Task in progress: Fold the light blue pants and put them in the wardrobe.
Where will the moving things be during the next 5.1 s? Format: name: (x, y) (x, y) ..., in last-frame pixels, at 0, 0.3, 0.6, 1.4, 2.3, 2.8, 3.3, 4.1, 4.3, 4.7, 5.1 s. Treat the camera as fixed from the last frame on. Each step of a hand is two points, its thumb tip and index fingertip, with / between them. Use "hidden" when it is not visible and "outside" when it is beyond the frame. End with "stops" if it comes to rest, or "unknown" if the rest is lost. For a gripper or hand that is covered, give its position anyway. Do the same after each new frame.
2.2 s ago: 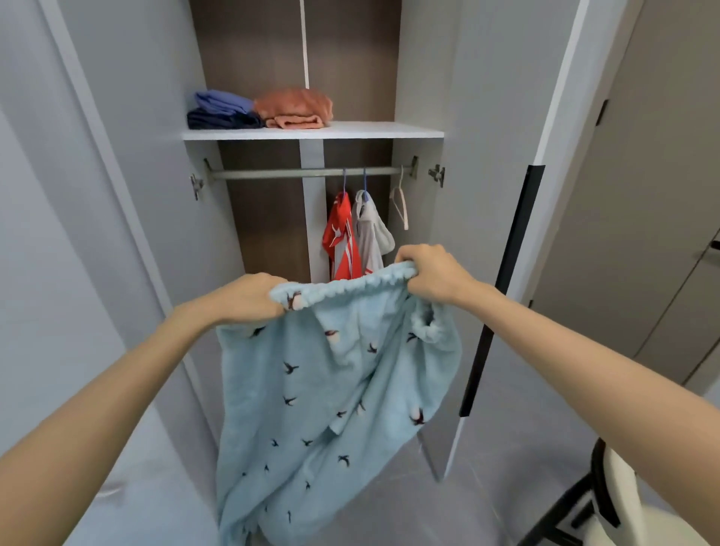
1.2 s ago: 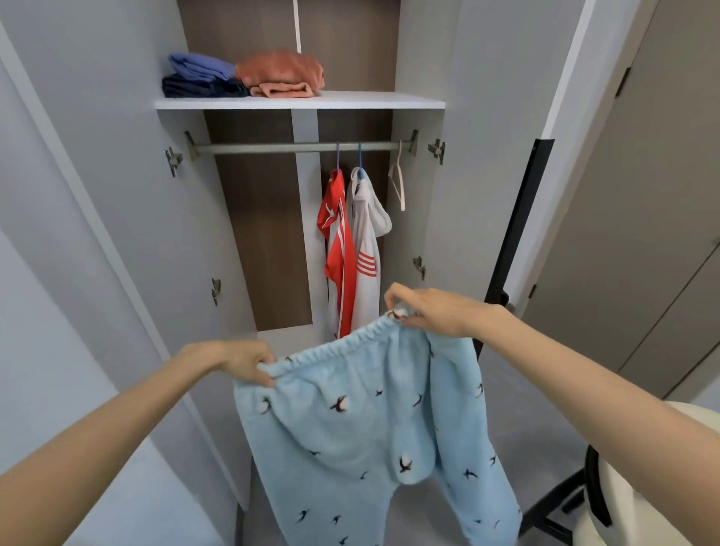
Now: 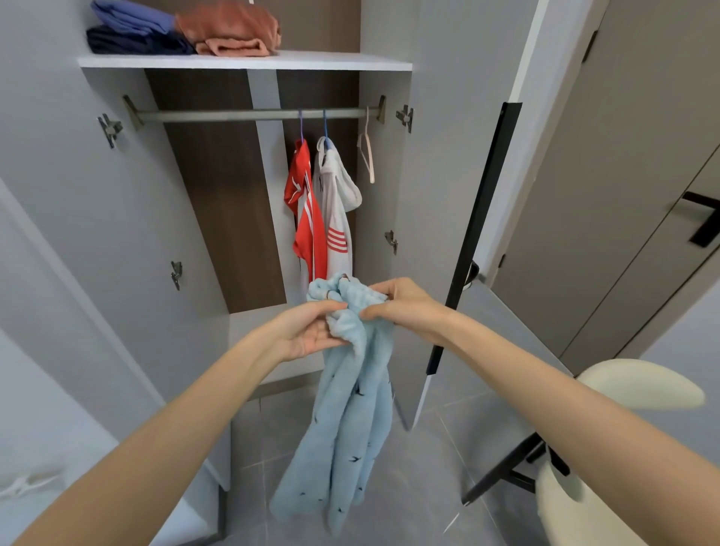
light blue patterned pants: (349, 400) (365, 409) (384, 417) (412, 411) outside outside outside (706, 540) (701, 543) outside outside
left hand: (349, 309)/(354, 307) (359, 311)/(371, 316) (354, 312)/(349, 275) (408, 336)/(407, 312) outside outside outside (670, 481)/(696, 492) (672, 491)/(690, 497) (690, 524)/(702, 504) (679, 496)/(714, 484)
right hand: (363, 318)/(357, 310) (364, 338)/(363, 300) (402, 302)/(396, 276) (514, 341)/(482, 328) outside outside outside outside outside outside outside

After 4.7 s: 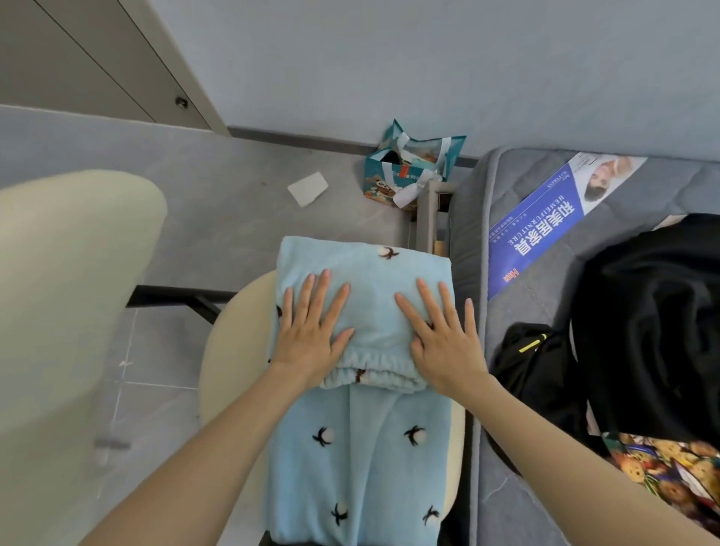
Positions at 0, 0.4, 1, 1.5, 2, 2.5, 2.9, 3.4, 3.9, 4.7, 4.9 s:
light blue patterned pants: (362, 388) (360, 376) (358, 361) (359, 419) (353, 437) (354, 421) (355, 426) (352, 443) (351, 424) (349, 486) (345, 481)
left hand: (349, 327)/(340, 282) (324, 285)/(336, 217) (306, 233)/(316, 214) (279, 304)/(303, 273) (317, 454)/(313, 388) (341, 367)/(341, 329) (315, 333)/(333, 304) (314, 378)/(314, 326) (294, 306)/(310, 274) (340, 430)/(318, 380) (347, 440)/(282, 384)
right hand: (415, 336)/(404, 293) (402, 294)/(401, 242) (428, 246)/(425, 225) (457, 332)/(438, 306) (403, 457)/(398, 438) (371, 385)/(378, 343) (400, 356)/(390, 318) (388, 375)/(395, 331) (451, 316)/(435, 278) (369, 467)/(382, 417) (355, 476)/(393, 414)

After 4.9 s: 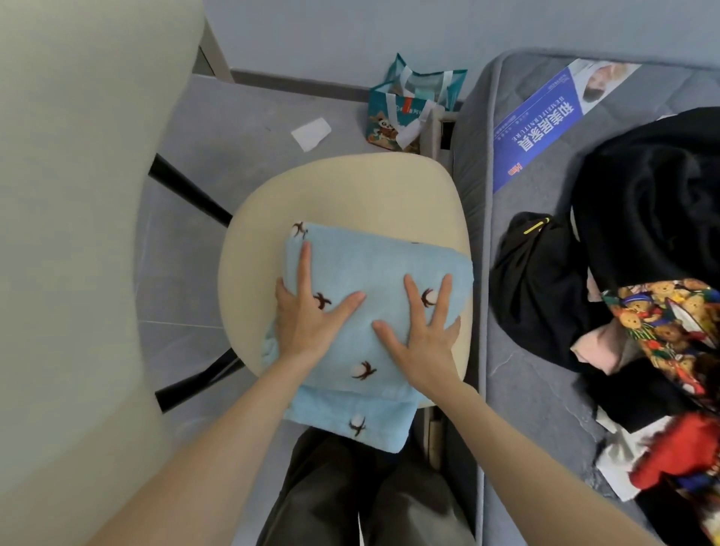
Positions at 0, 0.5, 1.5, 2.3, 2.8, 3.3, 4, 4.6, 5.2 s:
left hand: (367, 290)/(305, 241) (350, 287)/(293, 261) unknown
right hand: (374, 323)/(409, 274) (388, 306)/(451, 263) unknown

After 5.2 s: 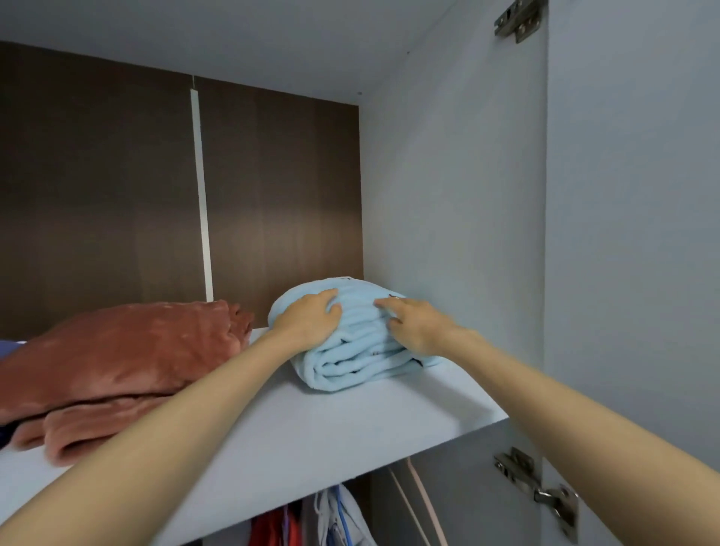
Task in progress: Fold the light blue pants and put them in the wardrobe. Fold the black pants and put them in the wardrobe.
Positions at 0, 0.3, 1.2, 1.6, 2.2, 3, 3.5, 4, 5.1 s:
light blue patterned pants: (351, 335) (379, 345) (379, 345) (379, 345) hidden hidden hidden hidden hidden
left hand: (336, 302)/(335, 287) (365, 287)/(368, 261) unknown
right hand: (392, 316)/(377, 298) (448, 302)/(429, 273) unknown

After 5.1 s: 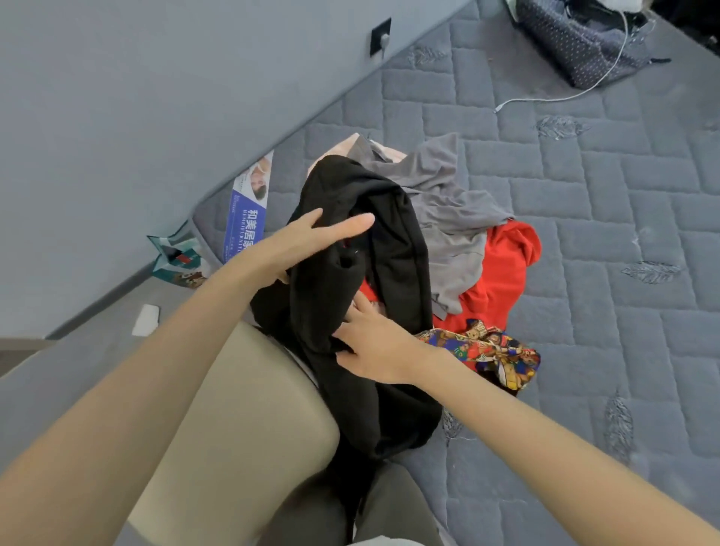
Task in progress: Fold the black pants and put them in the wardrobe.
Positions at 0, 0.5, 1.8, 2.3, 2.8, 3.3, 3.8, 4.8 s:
black garment with teddy bear print: (360, 298) (302, 346) (241, 504) (237, 533) (211, 490) (230, 453) (247, 423) (244, 398)
left hand: (369, 217)/(326, 210) (182, 312)/(216, 297) outside outside outside (87, 511)/(43, 487) (127, 467)/(120, 443) (126, 455)/(86, 426)
right hand: (338, 347)/(314, 326) (312, 352)/(285, 326) outside outside (75, 519)/(52, 485) (211, 389)/(199, 353) (217, 333)/(229, 339) (230, 337)/(237, 333)

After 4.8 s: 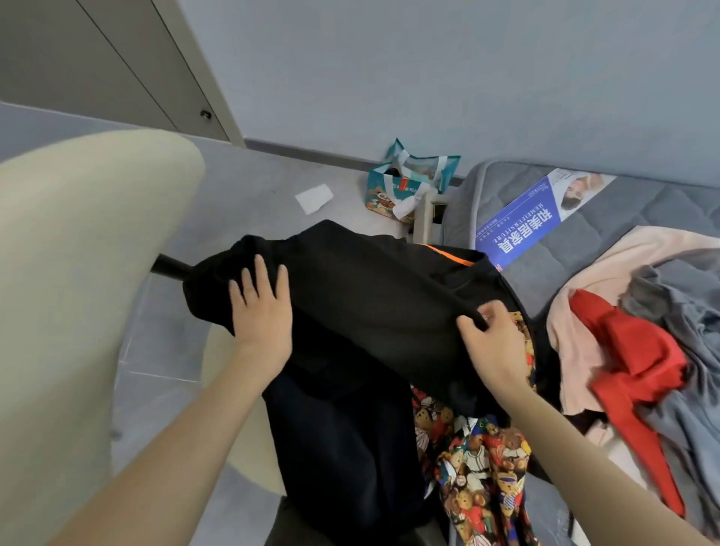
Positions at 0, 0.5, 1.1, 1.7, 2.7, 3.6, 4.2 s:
black garment with teddy bear print: (366, 355) (367, 359) (324, 375) (338, 377) (420, 464) (493, 523) outside
left hand: (277, 314)/(280, 257) (361, 392)/(323, 310) (217, 434)/(217, 409) (339, 415)/(362, 362) outside outside outside
right hand: (464, 316)/(472, 319) (393, 390)/(398, 393) (379, 430)/(369, 377) (428, 440)/(418, 402) outside outside outside

